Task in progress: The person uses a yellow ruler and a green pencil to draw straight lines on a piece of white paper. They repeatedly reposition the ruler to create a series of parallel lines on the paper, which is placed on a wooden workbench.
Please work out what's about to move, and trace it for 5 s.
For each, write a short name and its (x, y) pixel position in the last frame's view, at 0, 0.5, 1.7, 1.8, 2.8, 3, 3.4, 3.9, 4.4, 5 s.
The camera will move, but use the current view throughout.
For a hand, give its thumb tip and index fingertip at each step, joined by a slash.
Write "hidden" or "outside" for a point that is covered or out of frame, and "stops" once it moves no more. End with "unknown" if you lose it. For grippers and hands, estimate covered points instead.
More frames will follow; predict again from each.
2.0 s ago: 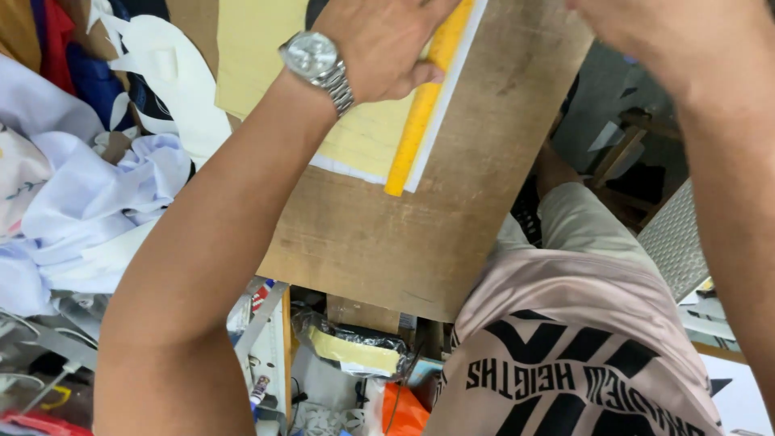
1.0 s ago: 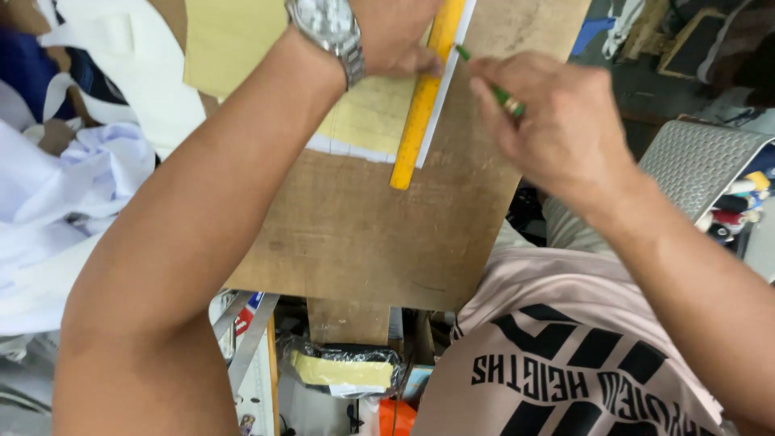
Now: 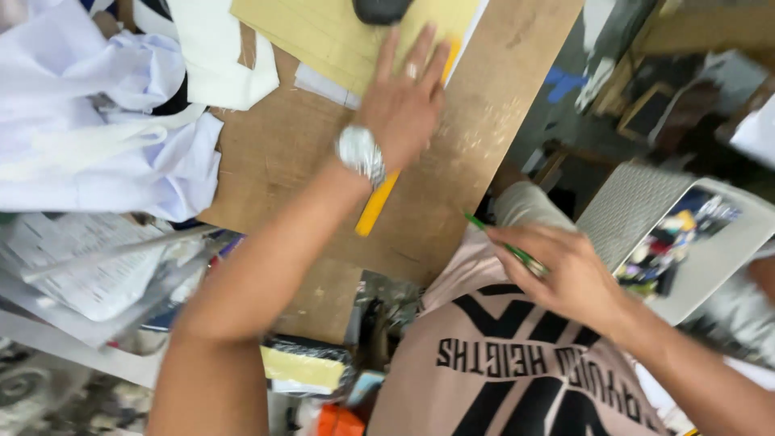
yellow ruler: (395, 172) (385, 186) (414, 60) (415, 63) (436, 78) (437, 78) (435, 79) (412, 105) (409, 104) (426, 113)
green pencil: (507, 246) (606, 106) (394, 119) (396, 116) (405, 105) (419, 117) (448, 142) (421, 138) (394, 135) (382, 121)
left hand: (422, 132)/(442, 83) (378, 172)/(368, 162) (403, 129)/(381, 113) (403, 122)/(378, 104) (423, 128)/(400, 108) (435, 138)/(412, 116) (458, 178)/(452, 161) (372, 147)/(354, 125) (414, 162)/(396, 148) (429, 134)/(379, 132)
right hand: (498, 253)/(488, 235) (632, 119)/(624, 100) (443, 90)/(394, 36) (444, 95)/(396, 39) (456, 94)/(404, 49) (455, 94)/(405, 49) (453, 95)/(404, 51) (429, 118)/(379, 74) (430, 119)/(379, 76) (444, 124)/(394, 84)

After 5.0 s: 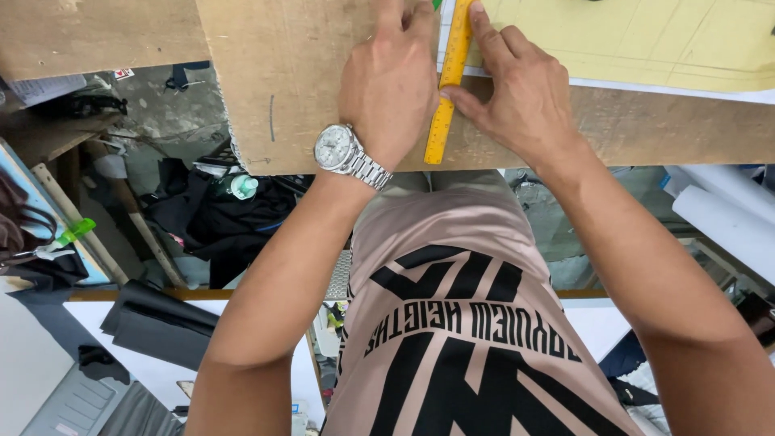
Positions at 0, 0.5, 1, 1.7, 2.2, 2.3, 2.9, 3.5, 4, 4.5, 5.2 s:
yellow ruler: (453, 63) (464, 55) outside (690, 48) outside (751, 52) outside (631, 158) (759, 156) outside (763, 147)
green pencil: (436, 5) (398, 163) (621, 202) outside outside (759, 116) outside (656, 207) (721, 176) outside (737, 180)
yellow paper pattern: (672, 36) (672, 36) (672, 36) (672, 36) outside outside outside outside outside outside outside
left hand: (434, 78)/(423, 6) (380, 192)/(389, 164) (505, 167)/(489, 139) (664, 153)/(654, 130) (459, 78)/(472, 45) (460, 72)/(468, 44) (501, 13)/(497, 12) outside outside (480, 17)/outside (733, 117)/(758, 124)
right hand: (444, 90)/(480, 5) (459, 106)/(480, 42) (597, 202)/(562, 191) (744, 134)/(732, 98) (759, 119)/(773, 86) (749, 121)/outside outside (644, 207)/(641, 197) (713, 164)/(705, 161) (763, 117)/(767, 122) (730, 160)/(722, 176)

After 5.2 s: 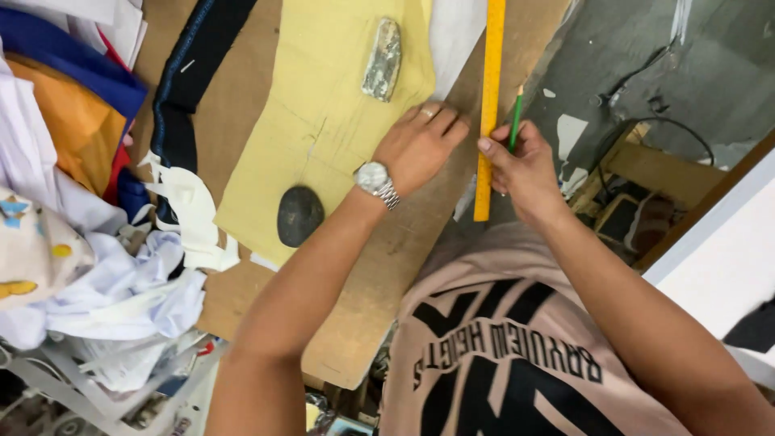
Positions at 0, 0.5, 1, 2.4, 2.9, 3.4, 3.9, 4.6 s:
yellow ruler: (489, 103) (402, 139) (416, 136) (418, 97) (411, 97) outside outside outside
green pencil: (515, 127) (445, 157) (473, 136) (480, 256) (577, 136) (590, 30) outside outside
yellow paper pattern: (333, 109) (330, 80) (335, 97) (335, 97) (335, 97) (335, 97) (338, 109) (346, 139)
left hand: (443, 135)/(460, 113) (412, 119)/(430, 89) (411, 153)/(437, 100) (409, 119)/(409, 102) (410, 120)/(407, 102) outside outside (434, 32)/outside
right hand: (484, 139)/(502, 141) (437, 168)/(434, 158) (478, 149)/(479, 135) (491, 265)/(482, 250) (574, 141)/(567, 134) (564, 50)/(559, 43) (582, 18)/(586, 11) outside

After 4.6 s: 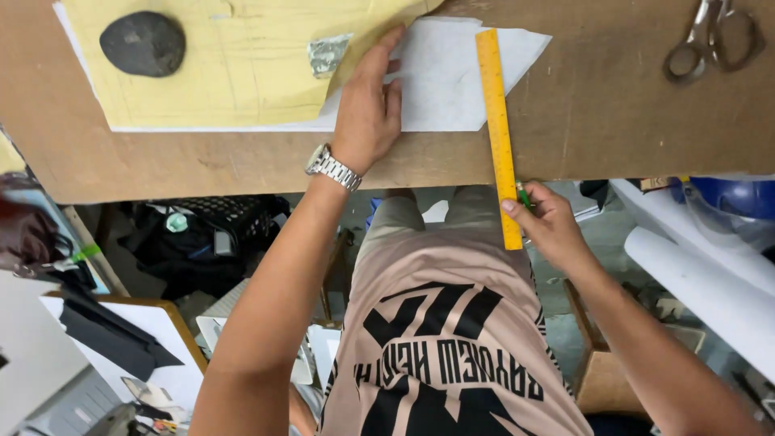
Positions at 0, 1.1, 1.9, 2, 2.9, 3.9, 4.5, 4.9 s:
yellow ruler: (500, 140) (456, 154) (456, 147) (456, 148) (464, 140) (466, 139) (466, 139) (449, 147)
green pencil: (523, 196) (529, 87) (543, 36) (545, 29) (533, 42) (533, 33) (527, 44) (527, 32)
yellow paper pattern: (260, 42) (271, 65) (299, 69) stops
left hand: (394, 85)/(401, 32) (461, 136)/(445, 72) (462, 136)/(444, 73) (461, 137)/(444, 72) (466, 122)/(441, 77) (471, 123)/(445, 77) (471, 122)/(444, 75) (455, 132)/(427, 88)
right hand: (505, 204)/(505, 202) (500, 90)/(500, 101) unknown

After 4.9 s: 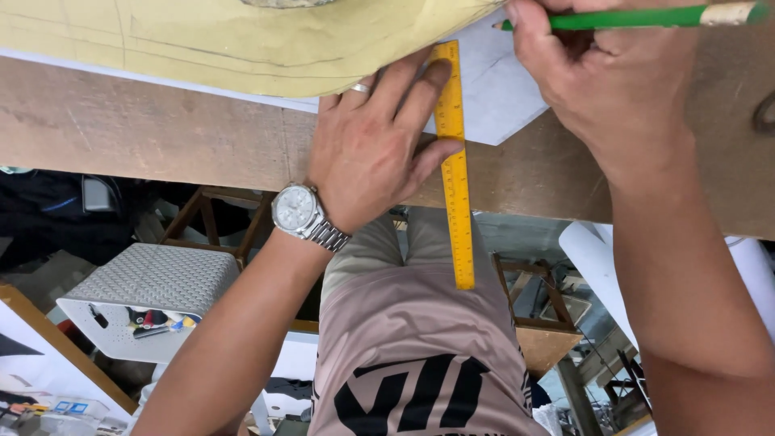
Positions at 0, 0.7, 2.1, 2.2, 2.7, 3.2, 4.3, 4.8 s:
yellow ruler: (455, 166) (461, 165) (461, 166) (461, 167) (459, 163) (438, 172) (435, 169) (409, 174)
green pencil: (630, 19) (604, 63) (604, 47) (603, 47) (584, 48) (601, 27) (565, 53) (556, 27)
left hand: (466, 143)/(440, 67) (473, 140)/(446, 64) (473, 141)/(445, 61) (473, 140)/(445, 60) (470, 141)/(443, 62) (450, 148)/(418, 76) (450, 147)/(419, 74) (418, 156)/(392, 82)
right hand: outside/(539, 35) (492, 27)/(502, 33) (492, 17)/(498, 48) (491, 18)/(497, 52) (477, 14)/(499, 38) (494, 6)/(513, 50) (452, 34)/(469, 39) (451, 14)/(483, 65)

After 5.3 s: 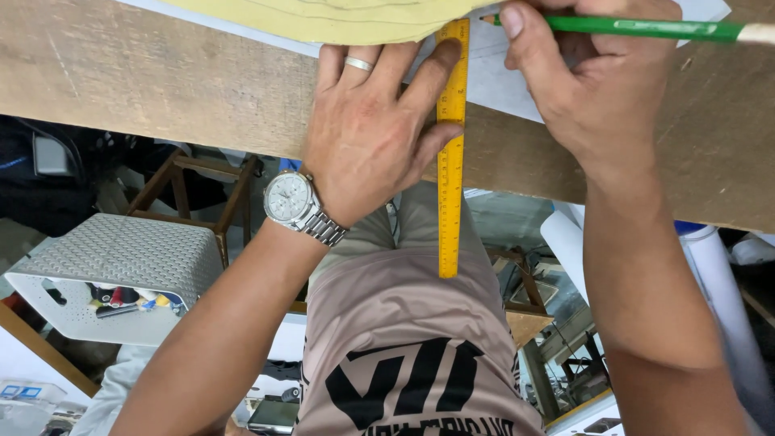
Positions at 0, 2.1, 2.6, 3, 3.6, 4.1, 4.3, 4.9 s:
yellow ruler: (451, 150) (432, 150) (431, 150) (431, 150) (402, 152) (403, 151) (402, 150) (394, 148)
green pencil: (630, 27) (489, 15) (597, 21) (602, 26) (604, 47) (570, 73) (569, 69) (553, 72)
left hand: (461, 124)/(451, 50) (445, 125)/(436, 44) (441, 124)/(435, 41) (441, 125)/(437, 41) (416, 126)/(419, 40) (417, 127)/(418, 42) (415, 127)/(418, 41) (407, 125)/(413, 40)
right hand: outside/(513, 23) outside/(550, 46) outside/(494, 50) outside/(499, 52) (498, 6)/(506, 51) (475, 28)/(475, 46) (477, 23)/(471, 47) (479, 9)/(479, 61)

